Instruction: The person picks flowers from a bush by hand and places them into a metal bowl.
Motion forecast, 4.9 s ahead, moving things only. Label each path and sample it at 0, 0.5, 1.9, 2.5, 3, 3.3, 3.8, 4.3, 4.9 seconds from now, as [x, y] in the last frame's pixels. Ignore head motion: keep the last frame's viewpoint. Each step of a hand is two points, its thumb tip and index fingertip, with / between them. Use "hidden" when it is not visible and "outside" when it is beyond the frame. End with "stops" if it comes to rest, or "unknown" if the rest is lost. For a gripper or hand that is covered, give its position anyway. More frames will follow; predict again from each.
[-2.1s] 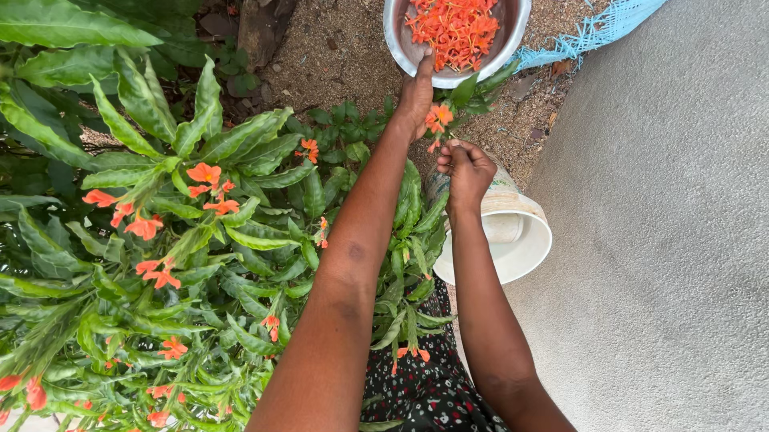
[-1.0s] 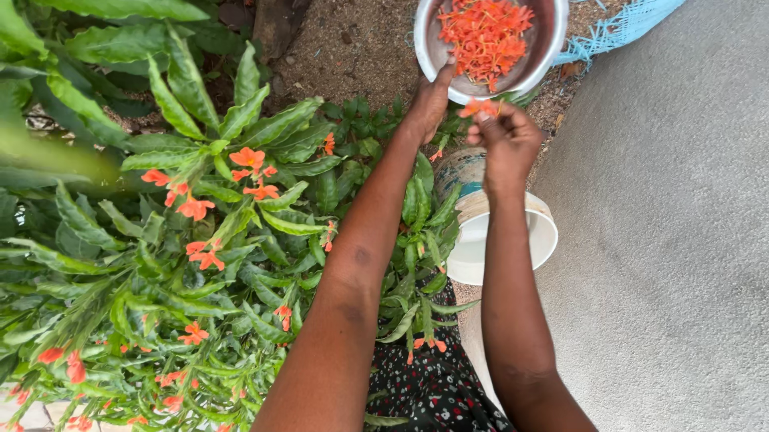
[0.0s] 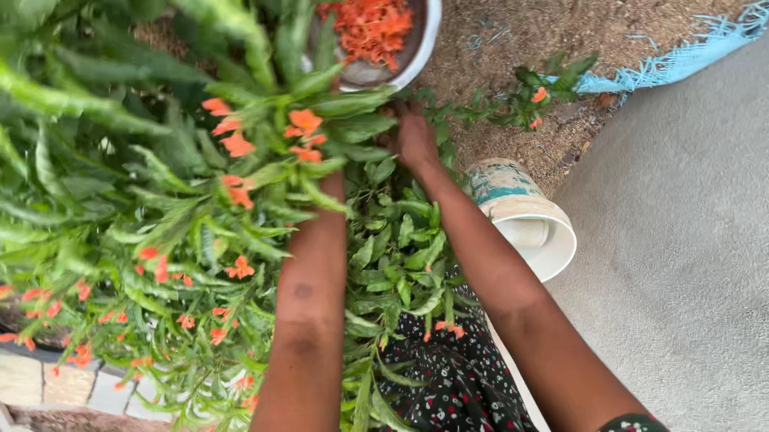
metal bowl of orange flowers: [375, 26] [408, 26] [521, 105] [523, 106] [517, 116] [516, 98] [511, 110] [508, 97] [463, 64]
left hand: [337, 101]/[337, 94] [331, 113]/[327, 103] [475, 121]/[462, 105] [479, 123]/[476, 95] [476, 129]/[468, 98] [476, 122]/[459, 83] [474, 129]/[451, 87] [469, 120]/[443, 80] [430, 104]/[393, 70]
right hand: [389, 130]/[391, 107] [413, 118]/[414, 121] [444, 39]/[438, 37] [441, 45]/[453, 51] [468, 25]/[464, 30] [492, 108]/[484, 103] [435, 47]/[423, 26] [441, 17]/[435, 13] [448, 93]/[446, 70]

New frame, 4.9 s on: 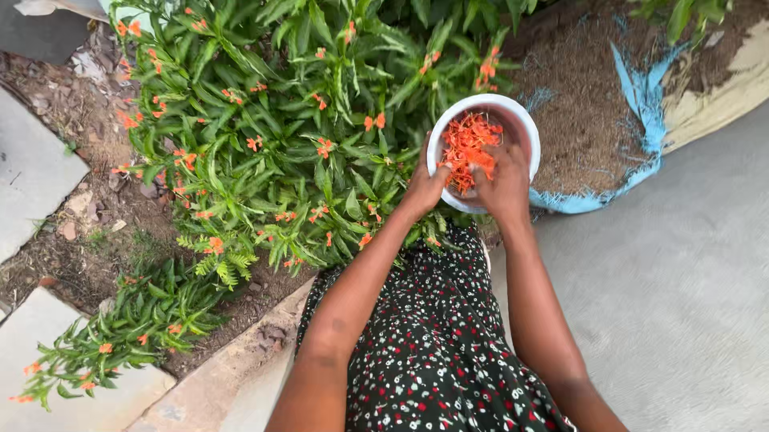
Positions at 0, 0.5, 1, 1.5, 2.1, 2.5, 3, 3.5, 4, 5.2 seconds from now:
metal bowl of orange flowers: [483, 152] [450, 164] [463, 159] [483, 170] [446, 187] [420, 206] [438, 202] [443, 213] [442, 212] [427, 208]
small orange flower: hidden [581, 117] [581, 117] [581, 117] [581, 117] [477, 229] [430, 302] hidden hidden hidden
left hand: [447, 167]/[428, 129] [412, 182]/[402, 162] [420, 181]/[407, 155] [439, 186]/[436, 161] [416, 220]/[404, 201] [402, 248]/[393, 231] [417, 242]/[400, 222] [422, 248]/[403, 226] [422, 248]/[404, 228] [417, 249]/[403, 233]
right hand: [481, 165]/[490, 150] [579, 124]/[576, 127] [581, 96]/[586, 92] [600, 130]/[604, 126] [524, 189]/[523, 164] [515, 186]/[512, 181] [494, 221]/[484, 214] [547, 78]/[552, 55] [556, 77]/[561, 69] [544, 78]/[542, 82]

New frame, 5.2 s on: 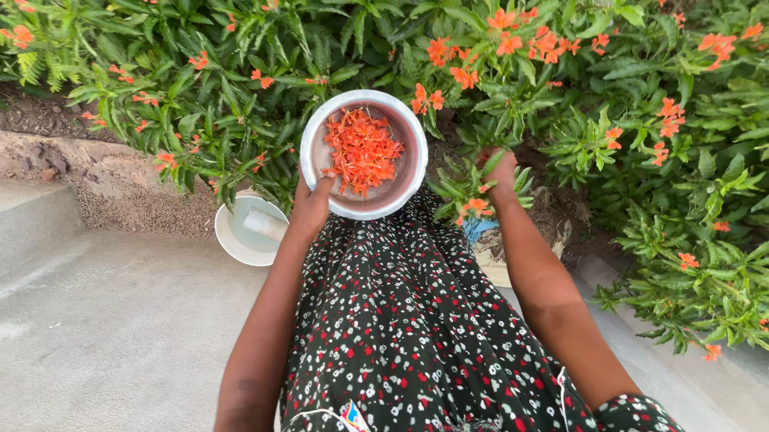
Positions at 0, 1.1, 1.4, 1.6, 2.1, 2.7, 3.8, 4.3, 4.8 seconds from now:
metal bowl of orange flowers: [363, 154] [366, 143] [371, 137] [372, 136] [374, 132] [381, 130] [393, 133] stops
left hand: [330, 176]/[321, 155] [331, 167]/[318, 138] [334, 161]/[320, 132] [336, 159]/[324, 129] [337, 157]/[319, 128] [347, 153]/[328, 118] [356, 151]/[338, 108] stops
right hand: [478, 149]/[475, 151] [473, 87]/[486, 89] [462, 88]/[489, 84] [476, 81]/[501, 84] [494, 79]/[496, 87] [451, 104]/[463, 91] [497, 115]/[492, 91] [522, 112]/[531, 110] [466, 115]/[474, 113]

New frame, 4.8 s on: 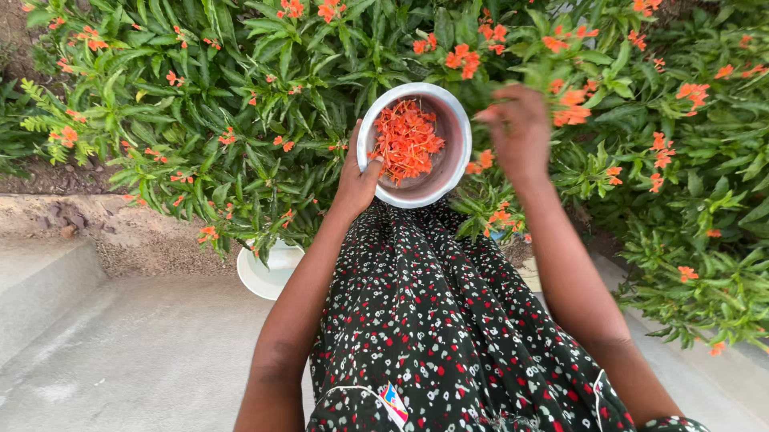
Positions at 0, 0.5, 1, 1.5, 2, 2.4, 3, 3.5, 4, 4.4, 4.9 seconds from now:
right hand: [482, 118]/[490, 115] [453, 80]/[471, 53] [465, 74]/[463, 70] [438, 144]/[443, 120] [509, 108]/[508, 105] [545, 87]/[540, 82] [505, 77]/[511, 79] [535, 111]/[537, 100] [513, 91]/[512, 86] [508, 93]/[504, 86] [517, 116]/[516, 114]

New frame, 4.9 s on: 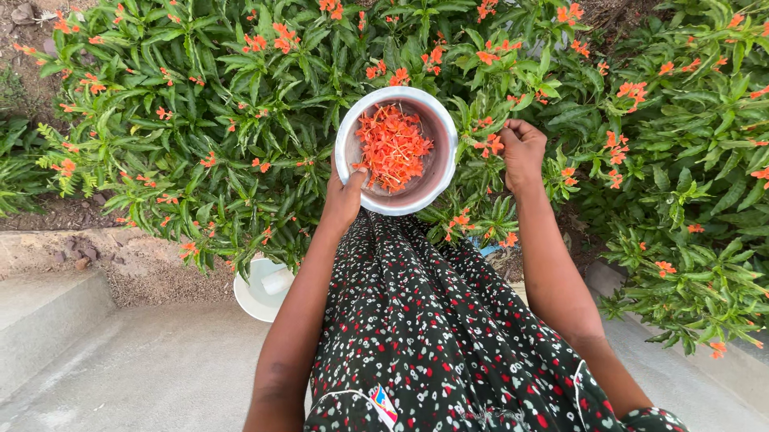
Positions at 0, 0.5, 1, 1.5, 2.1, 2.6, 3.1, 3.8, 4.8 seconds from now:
metal bowl of orange flowers: [396, 150] [395, 148] [397, 150] [394, 153] [376, 154] [376, 153] [373, 151] [374, 148] [372, 154]
left hand: [363, 170]/[347, 143] [361, 170]/[341, 141] [363, 171]/[343, 141] [359, 175]/[342, 146] [344, 177]/[327, 153] [346, 180]/[329, 154] [347, 182]/[331, 163] [351, 184]/[335, 166] [350, 190]/[331, 174]
right hand: [502, 128]/[500, 127] [493, 112]/[490, 111] [482, 114]/[480, 109] [488, 77]/[498, 60] [510, 58]/[515, 49] [455, 107]/[446, 108] [453, 172]/[455, 159] [464, 165]/[462, 166] [469, 155]/[470, 143]

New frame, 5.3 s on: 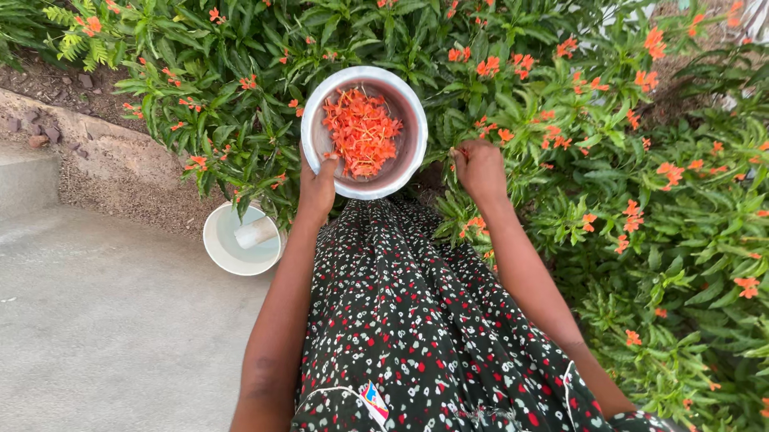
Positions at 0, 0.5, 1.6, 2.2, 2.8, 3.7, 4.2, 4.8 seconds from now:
metal bowl of orange flowers: [364, 132] [383, 121] outside outside outside outside stops
left hand: [332, 159]/[316, 135] [350, 142]/[331, 112] [218, 6]/[209, 2] outside outside outside outside outside
right hand: [455, 153]/[459, 151] [437, 116]/[442, 111] outside outside [302, 0]/outside outside outside/[392, 4] outside

